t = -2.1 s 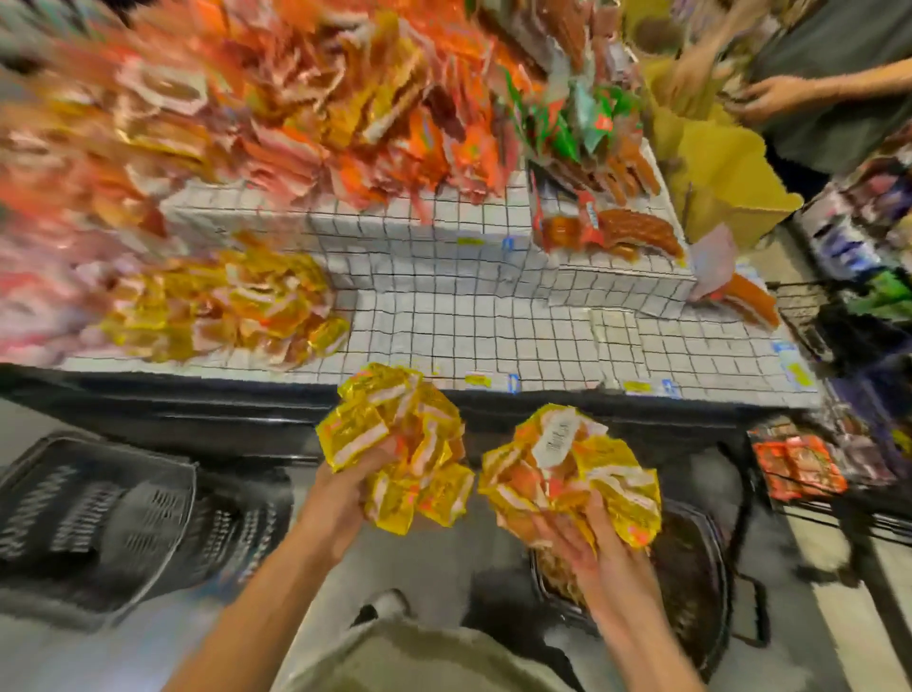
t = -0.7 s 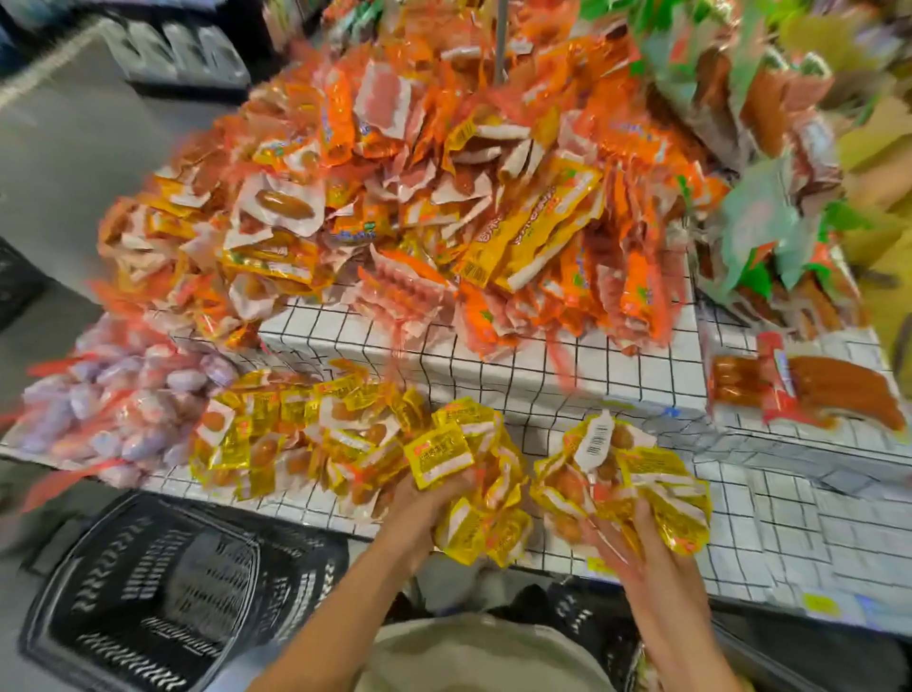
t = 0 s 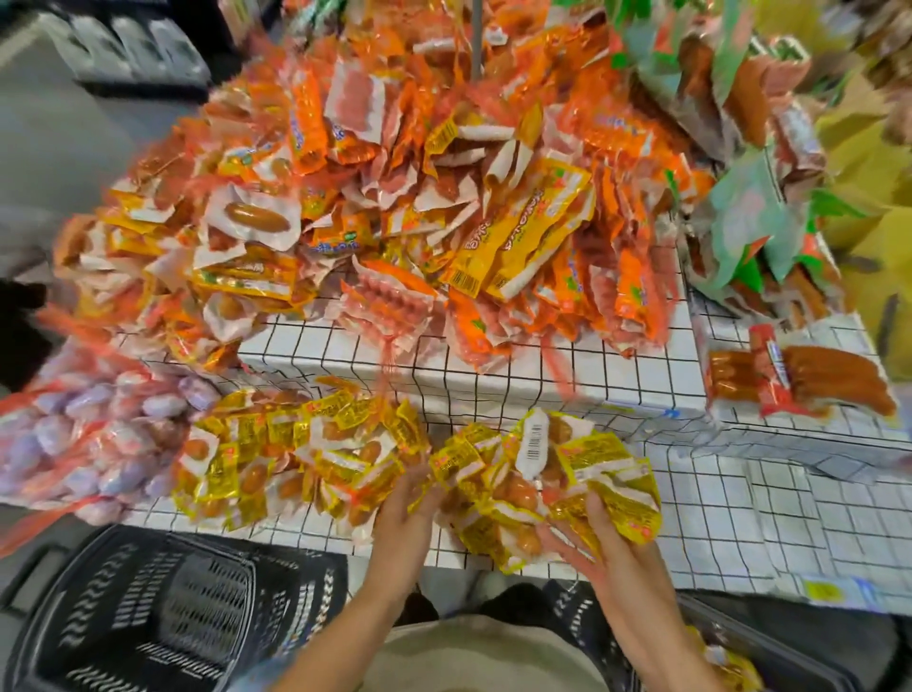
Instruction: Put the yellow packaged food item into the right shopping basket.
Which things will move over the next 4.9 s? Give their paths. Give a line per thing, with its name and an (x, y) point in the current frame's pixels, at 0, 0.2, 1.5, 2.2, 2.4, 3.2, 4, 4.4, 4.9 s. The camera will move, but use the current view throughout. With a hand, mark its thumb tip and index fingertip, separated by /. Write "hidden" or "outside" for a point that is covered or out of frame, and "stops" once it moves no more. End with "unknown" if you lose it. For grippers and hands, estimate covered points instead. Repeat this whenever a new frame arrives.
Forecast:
net bag of yellow snack packets: (573, 482) (512, 477) (484, 479) stops
left hand: (438, 478)/(431, 459) (427, 448)/(431, 421) (400, 600)/(406, 533) outside outside outside outside/(750, 691) (671, 687)/(677, 673) outside/(685, 684)
right hand: (588, 495)/(577, 471) (529, 470)/(512, 458) (516, 621)/(535, 567) outside outside outside outside outside outside

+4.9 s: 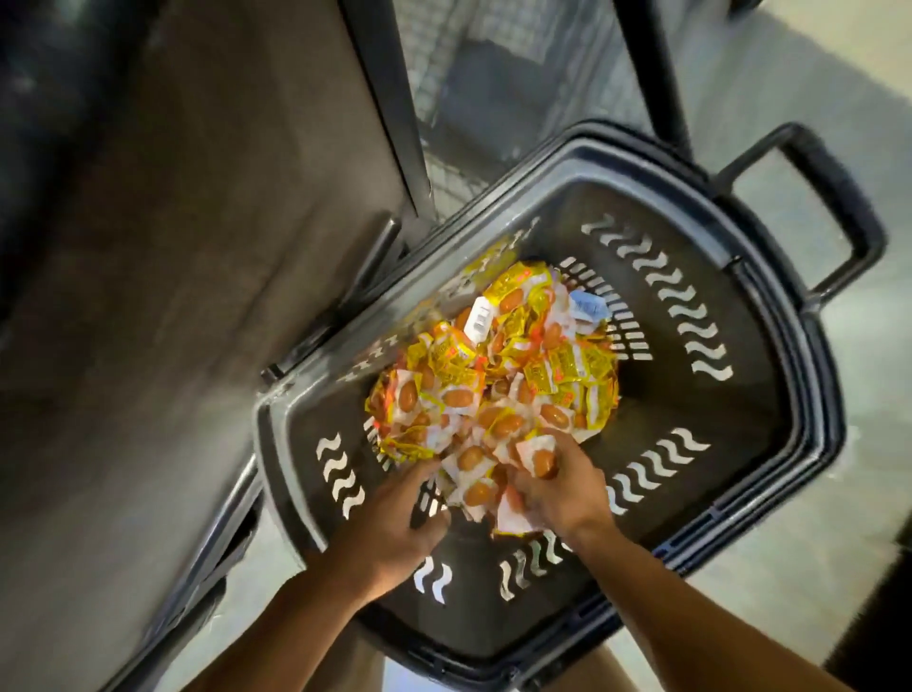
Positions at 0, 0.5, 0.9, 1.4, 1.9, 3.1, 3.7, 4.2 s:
net bag of yellow snack packets: (496, 459) (529, 540) (549, 546) (448, 442) (460, 427) (401, 580) hidden hidden
net bag of yellow snack packets: (573, 382) (573, 382) (573, 382) (573, 382) (558, 387) (672, 538) hidden hidden
left hand: (448, 511)/(447, 456) (435, 463)/(443, 468) (530, 494)/(528, 461) (449, 426)/(432, 391) (472, 413)/(462, 387) (429, 554)/(398, 466) unknown
right hand: (504, 466)/(533, 434) (572, 615)/(578, 498) (574, 636)/(584, 516) (567, 405)/(608, 377) (564, 343)/(594, 366) (672, 532)/(714, 489) unknown

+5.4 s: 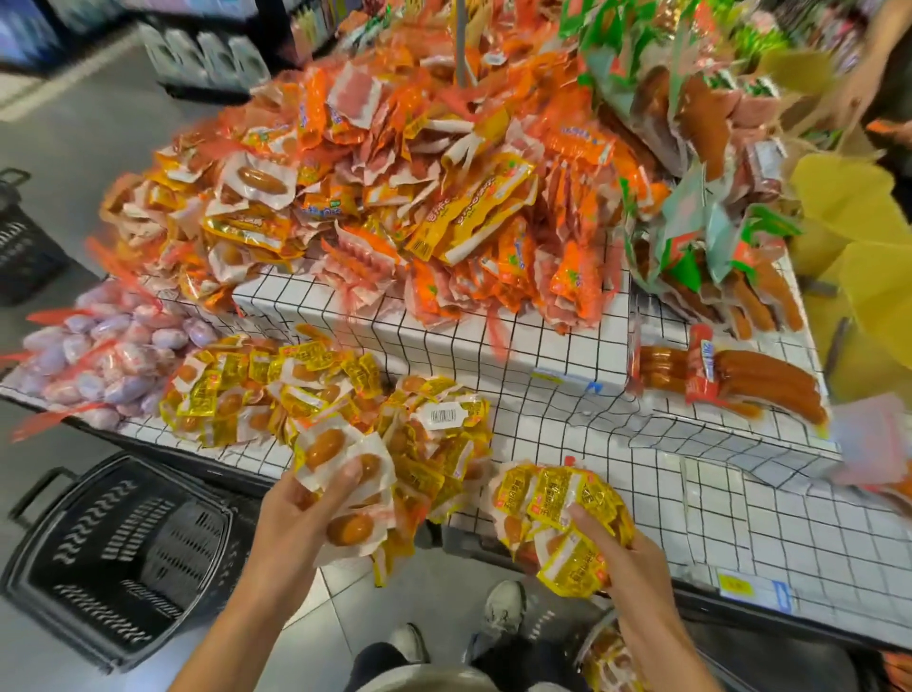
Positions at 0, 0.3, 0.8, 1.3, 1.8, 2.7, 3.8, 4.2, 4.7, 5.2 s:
net bag of yellow snack packets: (359, 492) (388, 470) (453, 440) (512, 450) (533, 448) (528, 453) (528, 453) (528, 453) (528, 453) hidden
net bag of yellow snack packets: (560, 524) (537, 472) (543, 455) hidden hidden hidden hidden hidden hidden hidden
left hand: (357, 470)/(358, 447) (404, 443)/(399, 421) (477, 406)/(472, 388) (528, 397)/(500, 394) (543, 453)/(540, 401) (479, 513)/(501, 469) outside outside outside outside
right hand: (569, 517)/(574, 512) (545, 446)/(544, 450) (573, 435)/(583, 411) (591, 421)/(565, 425) (574, 433)/(588, 411) (566, 538)/(586, 508) outside outside outside outside

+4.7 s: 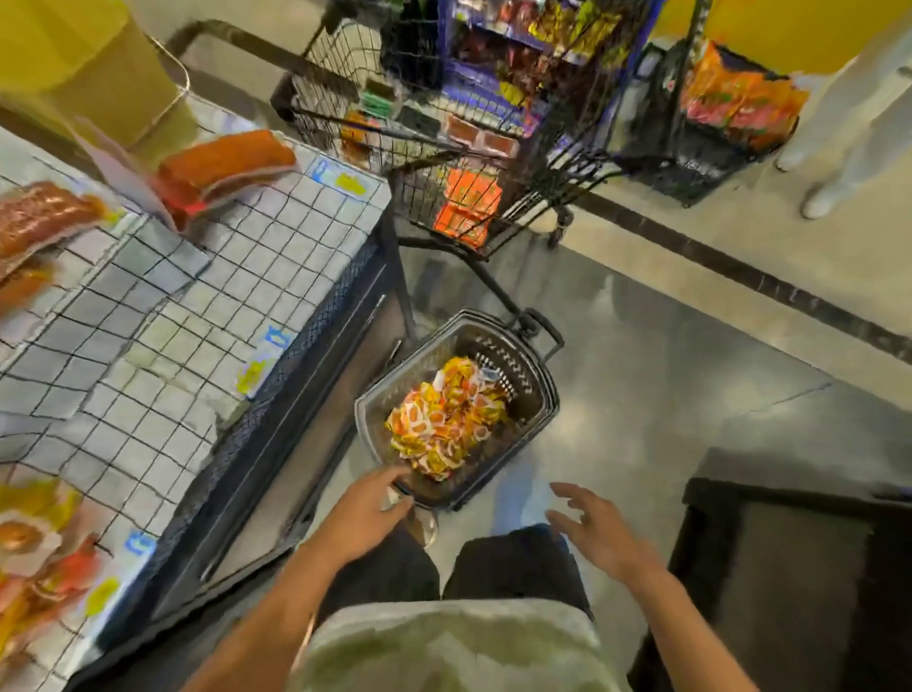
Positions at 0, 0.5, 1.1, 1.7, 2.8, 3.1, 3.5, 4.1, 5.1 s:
net bag of yellow snack packets: (419, 417) (419, 417) (424, 410) (419, 419) (420, 418) (420, 420) (424, 412) (420, 374) outside
net bag of yellow snack packets: (463, 388) (463, 388) (463, 388) (463, 388) (453, 389) (451, 393) (459, 391) (501, 359) (375, 480)
left hand: (406, 505)/(410, 472) (404, 418)/(405, 403) (439, 411)/(401, 403) (424, 419)/(409, 408) (429, 420)/(417, 410) (430, 415)/(415, 404) (434, 404)/(415, 399) (426, 371)/(414, 369) outside
right hand: (548, 515)/(549, 490) (481, 438)/(480, 427) (465, 420)/(462, 415) (472, 422)/(469, 416) (461, 409)/(458, 373) (460, 403)/(451, 380) (473, 388)/(474, 378) (519, 358)/(521, 357) (396, 491)/(393, 462)

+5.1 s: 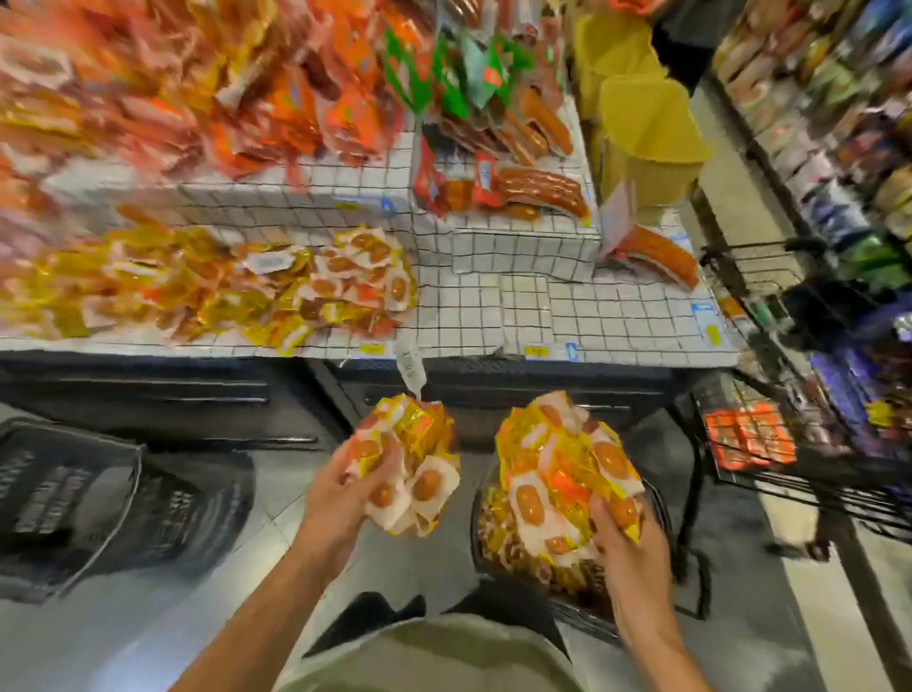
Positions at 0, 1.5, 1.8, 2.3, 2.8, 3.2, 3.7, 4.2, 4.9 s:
net bag of yellow snack packets: (403, 464) outside (9, 234) (62, 271) (44, 269) (44, 269) (44, 269) (44, 269) hidden
net bag of yellow snack packets: (567, 474) (136, 261) (149, 246) (125, 245) (139, 260) (159, 271) (137, 261) stops
left hand: (395, 449)/(387, 432) outside outside outside (55, 250)/(60, 211) (89, 252)/(99, 217) (32, 260)/(54, 232) outside/(0, 274) (297, 501)/(331, 461)
right hand: (587, 491)/(592, 479) (115, 238)/(168, 242) (127, 221)/(168, 227) (97, 218)/(121, 214) (137, 221)/(139, 218) (158, 219)/(190, 212) (135, 240)/(145, 212) (106, 321)/(106, 279) (371, 593)/(411, 566)

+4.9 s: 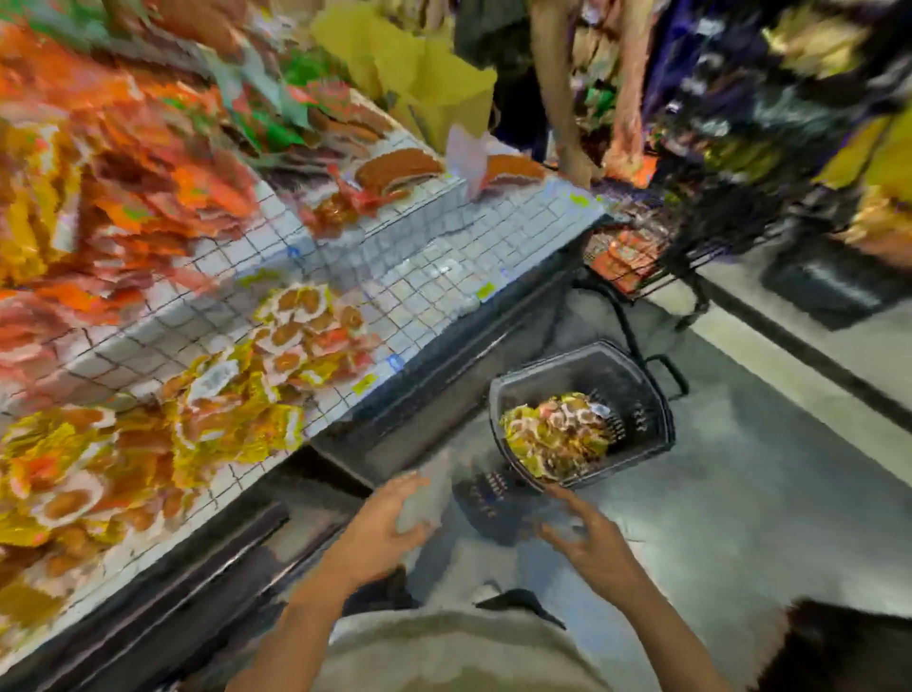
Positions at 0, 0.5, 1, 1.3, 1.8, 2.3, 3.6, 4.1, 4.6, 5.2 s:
net bag of yellow snack packets: hidden (577, 414) (577, 414) (577, 414) (577, 414) (569, 413) (570, 418) (542, 414) stops
left hand: (431, 526)/(424, 480) (518, 439)/(519, 408) (544, 354)/(545, 344) (549, 373)/(547, 364) (559, 431)/(560, 422) (558, 434)/(559, 425) (569, 411)/(566, 419) (549, 405)/(536, 408) (549, 411)/(540, 410) (556, 404)/(540, 402)
right hand: (540, 532)/(545, 492) (652, 523)/(668, 500) (636, 404)/(641, 397) (618, 400)/(615, 393) (602, 425)/(603, 425) (597, 408)/(599, 418) (579, 419)/(577, 420) (596, 430)/(615, 441) (581, 423)/(595, 440) (584, 429)/(594, 436)

